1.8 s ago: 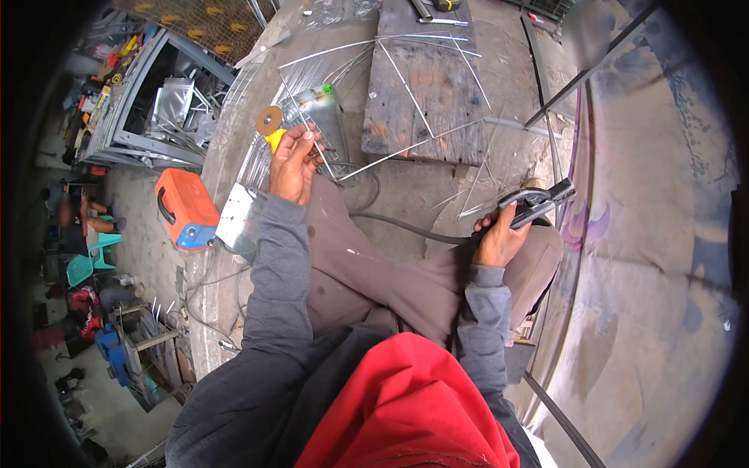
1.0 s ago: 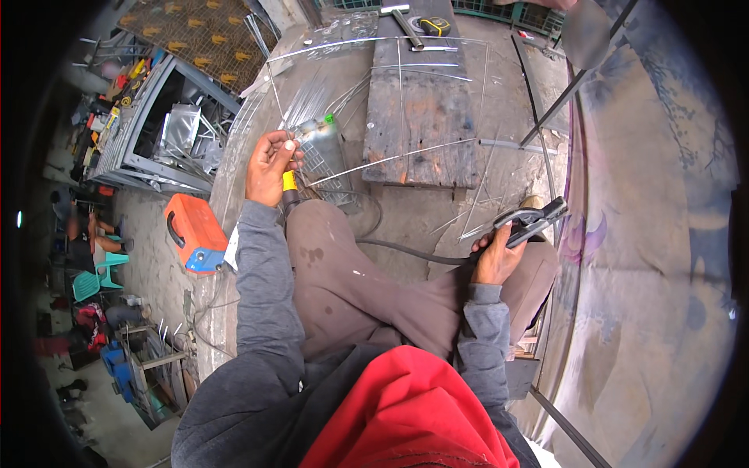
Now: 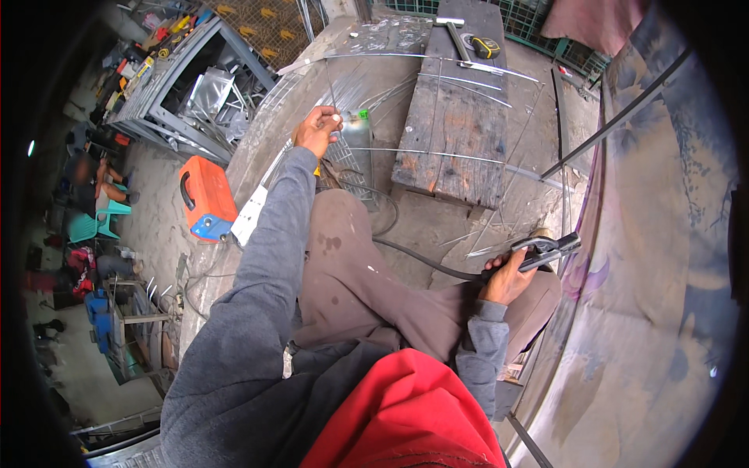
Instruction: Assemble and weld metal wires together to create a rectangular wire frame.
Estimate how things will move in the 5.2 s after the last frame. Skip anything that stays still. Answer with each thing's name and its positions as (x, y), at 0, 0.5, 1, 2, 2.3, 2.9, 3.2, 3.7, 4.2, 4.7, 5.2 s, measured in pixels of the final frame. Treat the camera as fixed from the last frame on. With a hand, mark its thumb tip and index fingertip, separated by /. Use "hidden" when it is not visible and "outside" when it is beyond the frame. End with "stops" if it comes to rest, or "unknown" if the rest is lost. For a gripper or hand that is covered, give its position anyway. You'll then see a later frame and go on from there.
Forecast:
rectangular wire frame: (435, 105) (433, 105) (444, 109) (454, 126) (449, 137) (479, 110) (458, 79) (447, 72) (453, 75) (444, 140) (464, 154)
left hand: (337, 117)/(337, 113) (337, 119)/(335, 113) (351, 103)/(350, 100) (326, 125)/(328, 116) (328, 118)/(334, 102) (354, 89)/(351, 75) (332, 74)/(328, 70) (322, 80)/(319, 77) (324, 80)/(321, 77) (324, 140)/(330, 130) (382, 149)/(381, 139)

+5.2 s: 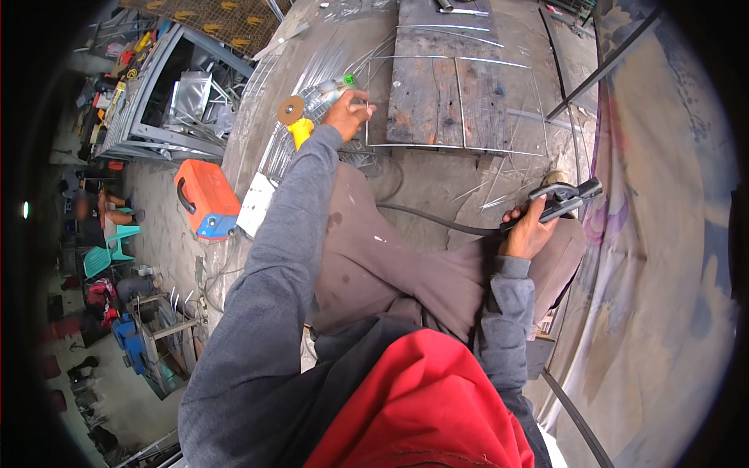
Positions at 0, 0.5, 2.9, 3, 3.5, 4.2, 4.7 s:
left hand: (371, 111)/(369, 101) (380, 102)/(374, 98) (115, 166)/(117, 140) (111, 179)/(112, 151) (108, 208)/(108, 174) (113, 226)/(113, 189) (115, 230)/(117, 190)

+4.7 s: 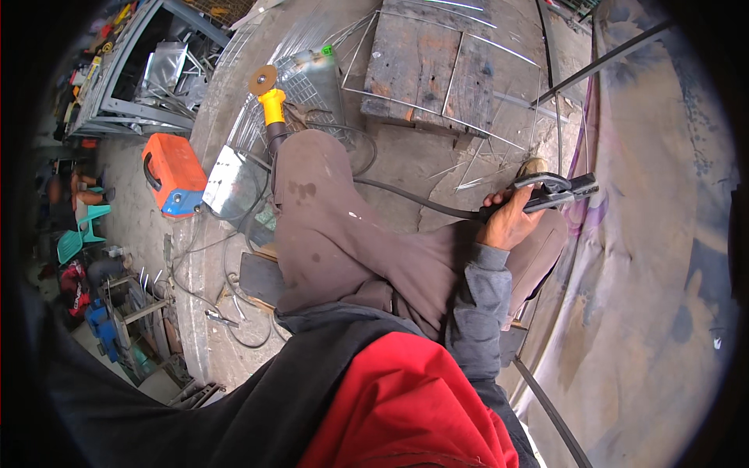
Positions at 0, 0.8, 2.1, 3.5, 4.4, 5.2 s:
black welding electrode holder: (550, 193) (501, 163) (369, 117) (352, 127) hidden (353, 120)
left hand: (70, 217)/(73, 173) (224, 216)/(217, 182) (292, 306)/(275, 292) stops
right hand: (529, 183)/(529, 185) (474, 170)/(482, 166) (376, 139)/(382, 129) (364, 149)/(372, 130) unknown

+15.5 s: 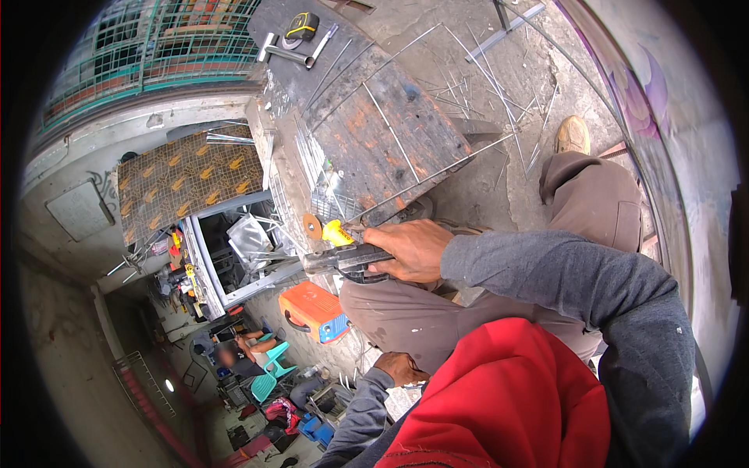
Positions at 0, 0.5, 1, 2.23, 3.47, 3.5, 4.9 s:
rectangular wire frame: (392, 131) (392, 131) (392, 131) (396, 124) (371, 136) (368, 129) (332, 114)
black welding electrode holder: (356, 260) (356, 259) (351, 234) (491, 105) (515, 127) (513, 128) (535, 110)
left hand: (430, 380)/(414, 379) (429, 380)/(411, 380) (432, 378)/(417, 366) (314, 176)/(317, 171) (306, 218)/(310, 210) (303, 218)/(309, 210) (272, 200)/(272, 193)
right hand: (376, 270)/(376, 246) (376, 270)/(376, 245) (367, 264)/(366, 236) (474, 129)/(469, 126) (478, 161)/(474, 141) (479, 166)/(475, 144) (520, 124)/(531, 117)

